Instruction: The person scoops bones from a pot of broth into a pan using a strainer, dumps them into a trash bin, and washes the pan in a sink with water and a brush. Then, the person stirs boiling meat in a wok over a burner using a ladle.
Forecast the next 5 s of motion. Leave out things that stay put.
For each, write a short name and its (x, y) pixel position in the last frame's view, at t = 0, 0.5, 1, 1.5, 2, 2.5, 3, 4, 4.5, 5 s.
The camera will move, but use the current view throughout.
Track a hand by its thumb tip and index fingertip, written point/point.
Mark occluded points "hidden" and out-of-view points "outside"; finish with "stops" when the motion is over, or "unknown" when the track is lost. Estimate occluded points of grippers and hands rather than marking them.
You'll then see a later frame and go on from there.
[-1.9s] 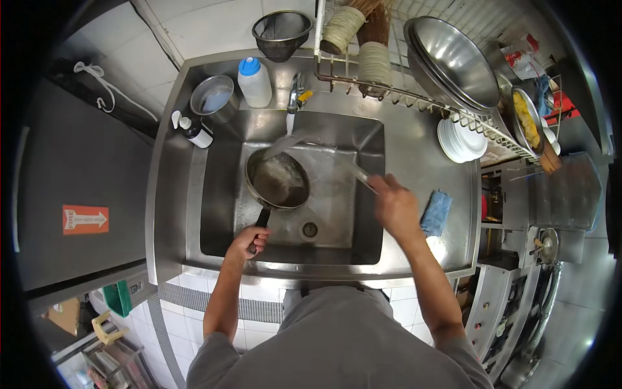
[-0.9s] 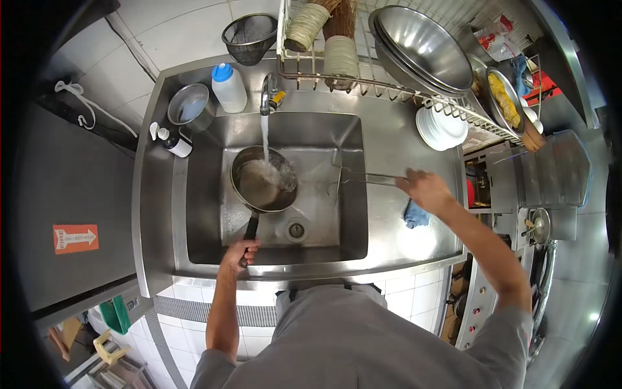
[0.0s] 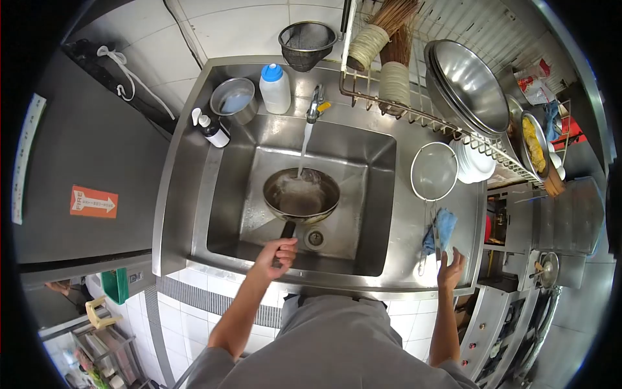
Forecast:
frying pan with black handle: (301, 194) (300, 172) (296, 174) (290, 168) (301, 173) (302, 178) (316, 189) (322, 176) (307, 175) (295, 172)
light brown bamboo wok brush: (375, 35) (375, 35) (382, 24) (425, 67) (349, 221) (338, 184) (322, 184) (333, 175) (449, 182) (378, 55)
left hand: (292, 240)/(285, 245) (303, 215)/(294, 219) (308, 157)/(306, 158) (306, 155)/(309, 156) (282, 238)/(274, 237) (269, 239)/(265, 229) (288, 252)/(283, 249) (302, 233)/(296, 234) (306, 142)/(312, 146) (312, 149)/(312, 147)
right hand: (444, 253)/(452, 249) (372, 53)/(387, 41) (358, 45)/(401, 33) (462, 135)/(435, 108) (364, 239)/(363, 241) (335, 193)/(346, 203) (333, 184)/(343, 188) (356, 189)/(364, 180) (484, 236)/(477, 214) (373, 191)/(384, 158)

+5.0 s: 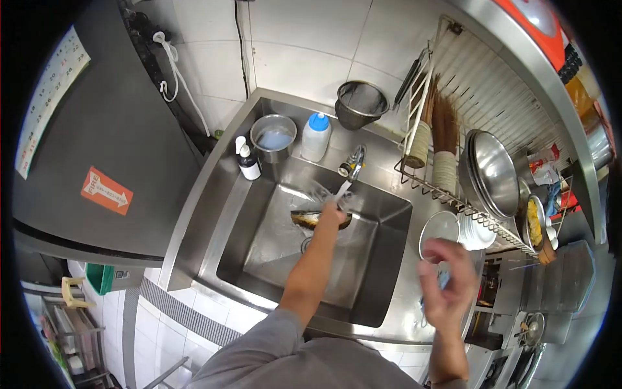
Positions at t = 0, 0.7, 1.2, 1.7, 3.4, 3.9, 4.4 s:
frying pan with black handle: (315, 220) (339, 237) (296, 220) (324, 235) (260, 303) outside outside
long-handled mesh strainer: (439, 230) (439, 230) (439, 230) (439, 230) hidden hidden outside
yellow faucet lever: (359, 166) (359, 166) (366, 164) (364, 169) (362, 202) hidden hidden
left hand: (334, 201)/(335, 199) (318, 280)/(306, 280) (277, 281)/(271, 272) (303, 296)/(296, 294) outside outside outside
right hand: (420, 262)/(433, 238) (360, 198)/(364, 189) (363, 181)/(366, 166) (362, 188)/(362, 173) (425, 258)/(422, 252) (388, 381)/(386, 365) outside

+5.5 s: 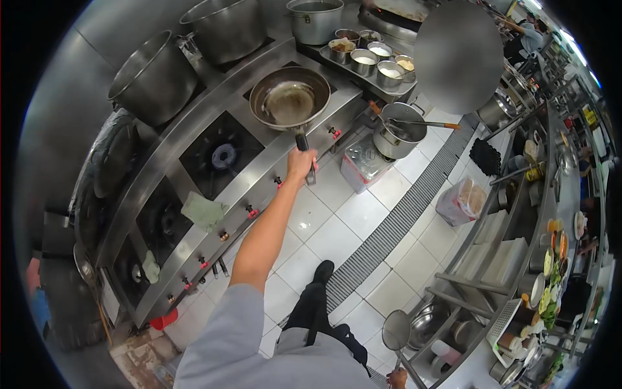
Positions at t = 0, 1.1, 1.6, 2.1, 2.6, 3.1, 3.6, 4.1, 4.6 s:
frying pan with black handle: (290, 99) (281, 82) stops
long-handled mesh strainer: (396, 331) (391, 303) (393, 272) (410, 314) (435, 287) (448, 146) (421, 115) (405, 117) (407, 118)
left hand: (316, 153)/(312, 154) (238, 240)/(238, 240) (220, 242)/(227, 239) (332, 260)/(329, 256) (328, 223)/(323, 220) (339, 239)/(334, 241) (369, 142)/(364, 141) (368, 120)/(355, 114) (380, 112)/(374, 114)
right hand: (394, 372)/(392, 372) (410, 347)/(409, 346) (414, 325)/(414, 325) (402, 356)/(401, 359) (419, 329)/(423, 331) (469, 215)/(472, 214) (438, 159)/(442, 163) (416, 154)/(418, 154) (411, 149)/(409, 157)

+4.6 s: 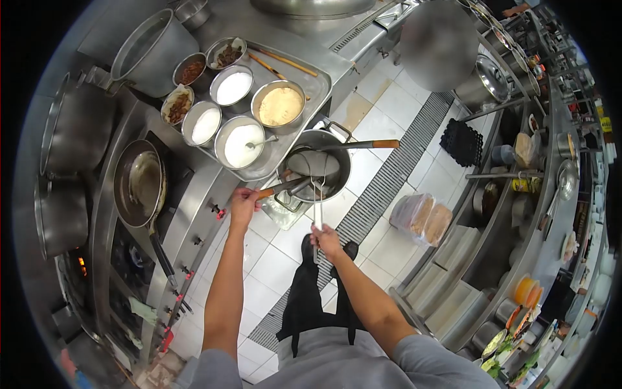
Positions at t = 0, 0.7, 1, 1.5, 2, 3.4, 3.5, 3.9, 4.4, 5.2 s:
long-handled mesh strainer: (313, 163) (342, 169) (356, 188) (315, 168) (318, 174) stops
steel ladle with wooden handle: (282, 188) (305, 194) (297, 207) (291, 205) (301, 189) stops
left hand: (256, 188)/(250, 190) (309, 232)/(303, 219) (299, 258)/(282, 233) (286, 256)/(274, 231) (299, 229)/(288, 209) (428, 174)/(431, 159) (436, 166)/(438, 152) (468, 137)/(467, 127) (446, 100)/(441, 95) (441, 158)/(437, 161)
right hand: (312, 225)/(315, 226) (380, 243)/(379, 248) (392, 262)/(390, 266) (318, 215)/(326, 219) (353, 264)/(360, 258) (437, 277)/(435, 278) (441, 272)/(440, 271) (476, 212)/(476, 211) (475, 52)/(473, 49) outside/(433, 0)

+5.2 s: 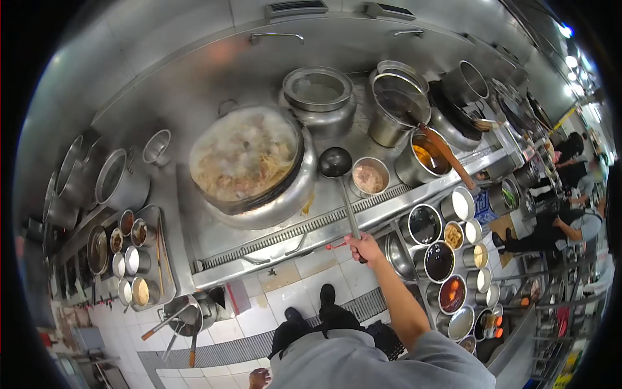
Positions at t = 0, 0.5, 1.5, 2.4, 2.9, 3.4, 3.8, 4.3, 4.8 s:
long steel wok ladle with dark bowl: (345, 199) (356, 122) (328, 79) (294, 106) (292, 137) (288, 186) (293, 180) (281, 180) (271, 216)
left hand: (267, 370)/(265, 369) (255, 348)/(255, 346) (291, 360)/(291, 358) (292, 364)/(291, 362) (287, 365)/(287, 364) (263, 356)/(264, 354) (274, 364)/(274, 363) (271, 362)/(271, 361) (270, 360)/(270, 358)
right hand: (346, 240)/(348, 241) (364, 161)/(363, 165) (339, 78)/(333, 84) (309, 112)/(306, 117) (351, 176)/(355, 160) (351, 224)/(352, 206) (344, 214)/(346, 198) (340, 227)/(346, 210) (327, 253)/(334, 242)

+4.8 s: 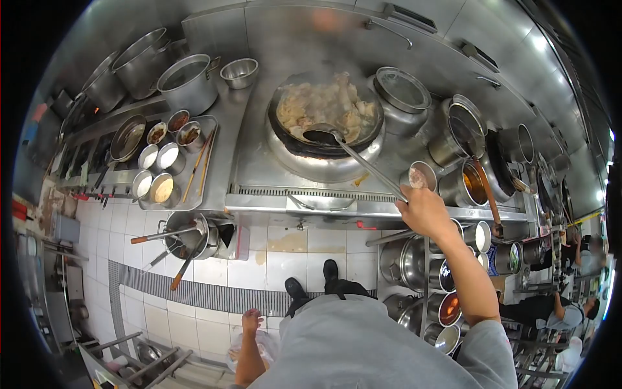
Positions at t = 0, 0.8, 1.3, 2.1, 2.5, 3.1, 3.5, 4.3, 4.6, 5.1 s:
long steel wok ladle with dark bowl: (358, 159) (367, 147) (332, 147) (363, 129) (354, 137) (353, 152) (382, 135) (403, 142) (399, 146) (383, 149)
left hand: (257, 312)/(257, 310) (263, 321)/(263, 320) (258, 316)/(259, 315) (260, 325)/(260, 324) (260, 308)/(259, 306) (267, 322)/(270, 323) (265, 306)/(264, 304) (264, 305)/(264, 304) (269, 319)/(268, 318) (270, 315)/(269, 313)
right hand: (401, 204)/(408, 198) (400, 201)/(407, 192) (360, 188)/(366, 187) (401, 179)/(404, 173) (390, 183)/(393, 174) (393, 194)/(398, 185) (423, 181)/(425, 169) (447, 181)/(448, 170) (445, 183)/(445, 172) (419, 174)/(418, 182)

